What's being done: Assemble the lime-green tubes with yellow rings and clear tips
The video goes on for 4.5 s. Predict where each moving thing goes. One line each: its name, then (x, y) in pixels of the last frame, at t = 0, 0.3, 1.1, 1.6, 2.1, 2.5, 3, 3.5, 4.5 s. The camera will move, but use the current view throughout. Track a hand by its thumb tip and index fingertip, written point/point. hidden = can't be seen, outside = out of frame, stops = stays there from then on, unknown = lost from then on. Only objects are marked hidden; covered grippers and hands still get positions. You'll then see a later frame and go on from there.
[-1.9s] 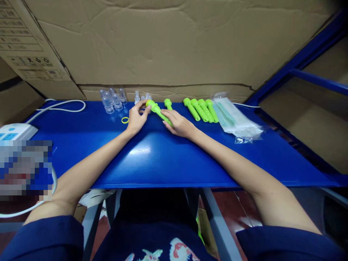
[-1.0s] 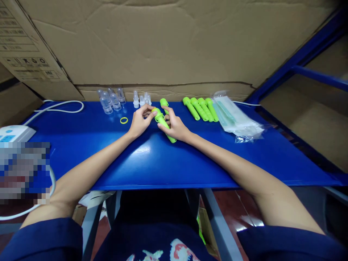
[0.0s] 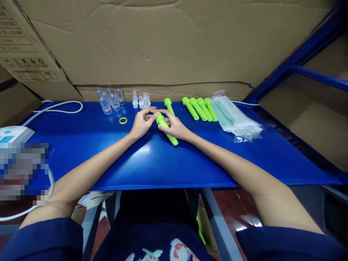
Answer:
yellow ring: (157, 114) (157, 111) (158, 111) (160, 110) stops
left hand: (160, 115)/(157, 114) (161, 114)/(160, 110) (161, 115)/(161, 110) (160, 113)/(161, 109) (160, 114)/(161, 109) (163, 118)/(162, 108) (165, 122)/(163, 108) (166, 124)/(166, 108) (164, 119)/(164, 108)
right hand: (159, 127)/(156, 112) (159, 125)/(159, 108) (159, 125)/(158, 108) (160, 125)/(160, 110) (159, 124)/(163, 111) (160, 122)/(162, 106) (161, 123)/(164, 107) (162, 121)/(165, 107) (160, 123)/(159, 104)

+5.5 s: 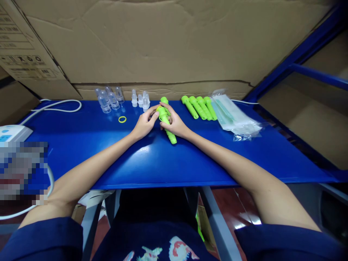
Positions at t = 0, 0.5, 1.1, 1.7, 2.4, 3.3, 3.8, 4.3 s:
left hand: (161, 112)/(163, 106) (163, 114)/(164, 106) (164, 114)/(166, 105) (165, 116)/(166, 107) (166, 119)/(167, 107) (170, 125)/(170, 109) (171, 125)/(169, 108) (167, 114)/(163, 112)
right hand: (158, 125)/(158, 103) (159, 124)/(161, 107) (158, 122)/(163, 110) (157, 124)/(163, 112) (156, 123)/(164, 112) (158, 123)/(164, 110) (158, 122)/(165, 110) (153, 128)/(161, 112)

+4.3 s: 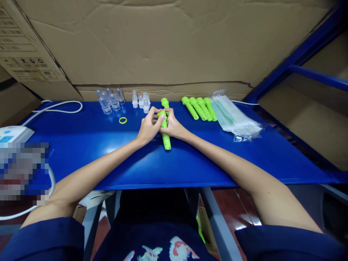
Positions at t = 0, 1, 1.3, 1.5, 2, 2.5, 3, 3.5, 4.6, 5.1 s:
lime-green tube: (165, 130) (157, 131) (160, 132) (157, 130) (155, 128) (153, 126) (154, 126) (153, 123) (148, 120) (150, 121)
yellow ring: (162, 113) (163, 115) (164, 115) (161, 113) (160, 112) (160, 111) (160, 110) (158, 107) (150, 105) (152, 109)
left hand: (167, 115)/(163, 113) (166, 119)/(161, 114) (168, 120)/(162, 114) (166, 118)/(159, 114) (163, 115)/(158, 111) (165, 115)/(161, 109) (164, 113)/(162, 106) (161, 110)/(157, 103) (152, 106)/(144, 107) (156, 107)/(149, 107)
right hand: (153, 129)/(162, 112) (162, 119)/(166, 115) (166, 116)/(169, 111) (162, 121)/(158, 113) (159, 116)/(160, 111) (157, 116)/(163, 111) (159, 113)/(162, 111) (157, 117)/(158, 111) (151, 130)/(148, 114) (154, 125)/(155, 106)

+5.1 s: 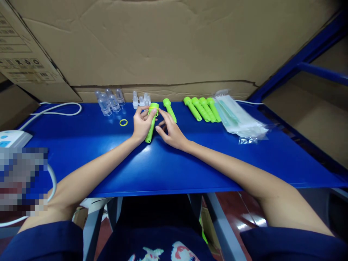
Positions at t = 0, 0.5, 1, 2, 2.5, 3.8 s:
lime-green tube: (151, 123) (151, 123) (155, 127) (158, 130) (155, 127) (155, 130)
yellow ring: (154, 111) (154, 112) (161, 117) (166, 117) (160, 112) (161, 114)
left hand: (158, 110)/(150, 109) (159, 110)/(154, 104) (165, 114)/(156, 112) (168, 117)/(158, 115) (163, 113)/(155, 110) (162, 113)/(160, 112)
right hand: (156, 128)/(156, 108) (156, 127)/(155, 108) (165, 115)/(166, 111) (170, 111)/(169, 117) (163, 118)/(164, 113) (158, 123)/(164, 114)

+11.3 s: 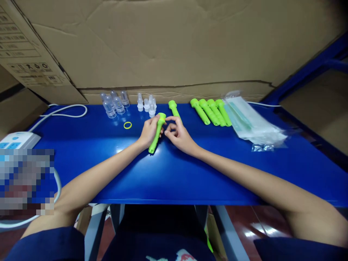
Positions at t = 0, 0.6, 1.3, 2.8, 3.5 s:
lime-green tube: (157, 133) (157, 136) (156, 135) (159, 126) (161, 126)
yellow ring: (162, 116) (163, 119) (161, 118) (160, 106) (162, 106)
left hand: (160, 114)/(165, 124) (161, 118)/(167, 125) (160, 114)/(164, 123) (160, 105)/(161, 107) (166, 108)/(157, 103)
right hand: (165, 132)/(166, 122) (167, 135)/(166, 126) (165, 134)/(164, 122) (164, 126)/(164, 119) (162, 124)/(168, 113)

